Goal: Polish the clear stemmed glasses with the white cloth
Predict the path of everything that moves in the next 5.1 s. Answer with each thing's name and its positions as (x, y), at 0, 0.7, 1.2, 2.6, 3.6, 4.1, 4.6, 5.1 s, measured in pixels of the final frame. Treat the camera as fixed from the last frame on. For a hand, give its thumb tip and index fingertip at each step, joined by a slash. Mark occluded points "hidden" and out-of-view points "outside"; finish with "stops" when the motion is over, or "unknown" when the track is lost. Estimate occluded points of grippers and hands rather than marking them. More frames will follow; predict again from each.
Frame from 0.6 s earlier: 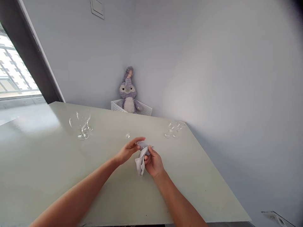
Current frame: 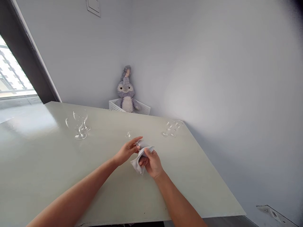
white cloth: (142, 158) (144, 152) (147, 157) (145, 149) (142, 152) (146, 145) (135, 160) (139, 166)
clear stemmed glass: (137, 143) (137, 146) (144, 150) (147, 150) (147, 144) (134, 139) (134, 144) (134, 145)
left hand: (140, 146)/(143, 139) (138, 142)/(142, 139) (139, 150)/(137, 143) unknown
right hand: (145, 148)/(140, 154) (137, 157)/(137, 160) (151, 145)/(148, 148) (144, 159)/(142, 149) (146, 147)/(140, 147) (152, 143)/(148, 146) (139, 151)/(134, 157) (138, 162)/(139, 166)

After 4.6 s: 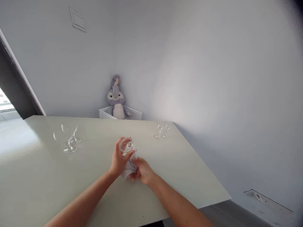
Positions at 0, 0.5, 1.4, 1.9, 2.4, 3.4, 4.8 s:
white cloth: (130, 166) (134, 171) (132, 172) (132, 172) (130, 168) (138, 166) (136, 160)
clear stemmed glass: (127, 149) (127, 150) (151, 132) (149, 132) stops
clear stemmed glass: (65, 141) (65, 141) (65, 141) (65, 141) (65, 141) (63, 142) (126, 150)
left hand: (133, 150)/(125, 139) (134, 153)/(124, 141) (133, 153)/(131, 142) (128, 150)/(129, 142) (109, 141)/(107, 136) (52, 145)/(61, 144) (130, 152)/(132, 144)
right hand: (133, 156)/(129, 163) (133, 167)/(135, 171) (147, 136)/(147, 136) (148, 139)/(148, 138) (135, 158)/(134, 159) (144, 150)/(141, 151) (141, 153)/(136, 157)

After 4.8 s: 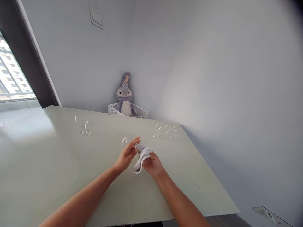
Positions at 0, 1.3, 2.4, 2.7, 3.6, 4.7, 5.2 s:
white cloth: (142, 157) (142, 159) (149, 152) (148, 150) (139, 152) (140, 161) (127, 172)
clear stemmed glass: (133, 146) (136, 150) (139, 150) (137, 149) (137, 146) (134, 154) (118, 139)
left hand: (137, 148)/(139, 141) (138, 149)/(141, 143) (133, 151)/(131, 153) (131, 151)/(129, 154) (135, 154)/(136, 148) (139, 150)/(136, 143) (127, 140)/(116, 131)
right hand: (147, 151)/(141, 154) (145, 153)/(141, 155) (154, 154)/(151, 149) (152, 160)/(149, 148) (143, 146)/(142, 144) (139, 151)/(137, 156) (126, 168)/(123, 163)

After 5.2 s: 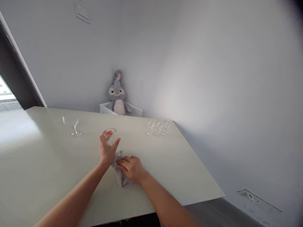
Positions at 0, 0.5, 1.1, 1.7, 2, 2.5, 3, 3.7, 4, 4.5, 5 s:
white cloth: (121, 170) (115, 172) (115, 172) (115, 172) (115, 172) (115, 172) (114, 172) (133, 149) (125, 155) (128, 154) (125, 154)
clear stemmed glass: (110, 138) (134, 158) (154, 135) (154, 134) stops
clear stemmed glass: (72, 126) (72, 126) (72, 126) (72, 126) (72, 126) (72, 126) (71, 127) (118, 141) (119, 141) (123, 141) (122, 144)
left hand: (119, 138)/(108, 131) (138, 162)/(134, 146) (129, 150)/(128, 139) (127, 148)/(126, 138) (101, 134)/(93, 130) (58, 130)/(67, 130) (59, 125)/(68, 124) (123, 140)/(122, 135) (124, 142)/(122, 136) (122, 141)/(126, 135) (122, 141)/(126, 137)
right hand: (120, 166)/(117, 161) (128, 157)/(126, 155) (150, 139)/(150, 141) (152, 141)/(152, 139) (152, 150)/(151, 149) (135, 160)/(132, 160) (107, 173)/(108, 169) (139, 142)/(134, 143) (128, 149)/(127, 150) (131, 146)/(129, 146) (123, 155)/(122, 150)

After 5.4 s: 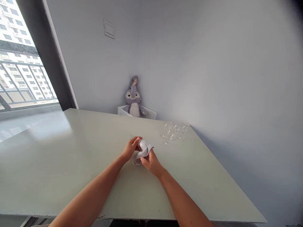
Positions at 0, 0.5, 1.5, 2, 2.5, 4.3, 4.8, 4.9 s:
white cloth: (143, 153) (146, 151) (148, 156) (152, 151) (151, 152) (149, 148) (160, 143) (158, 143)
clear stemmed glass: (139, 144) (141, 141) (142, 141) (146, 140) (146, 142) (148, 141) (152, 137) (152, 139)
left hand: (139, 138)/(143, 139) (138, 137)/(141, 141) (144, 142)/(146, 135) (147, 140)/(149, 133) (148, 140)/(151, 137) (140, 153)/(142, 158) (144, 142)/(146, 145) (146, 143)/(148, 146)
right hand: (143, 158)/(142, 146) (148, 149)/(147, 145) (151, 144)/(146, 147) (154, 149)/(151, 148) (152, 158)/(150, 151) (153, 144)/(150, 142) (161, 133)/(155, 136) (159, 133)/(152, 136)

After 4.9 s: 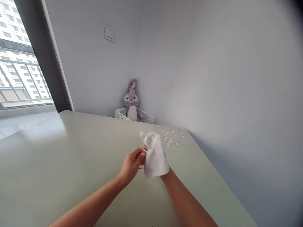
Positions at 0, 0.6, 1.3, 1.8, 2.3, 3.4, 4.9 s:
white cloth: (154, 154) (143, 158) (142, 165) (138, 177) (138, 177) (140, 167) (86, 130)
clear stemmed glass: (148, 149) (150, 142) (138, 146) (152, 150) (184, 147) (175, 144) (175, 144)
left hand: (142, 152)/(144, 156) (135, 145)/(135, 138) (144, 149)/(136, 136) (157, 157)/(151, 139) (132, 147)/(129, 140) (138, 160)/(144, 162) (102, 133)/(94, 130)
right hand: (155, 142)/(148, 144) (147, 149)/(143, 152) (143, 155)/(139, 157) (151, 163)/(149, 159) (178, 153)/(176, 156) (152, 162)/(147, 156) (159, 190)/(156, 191)

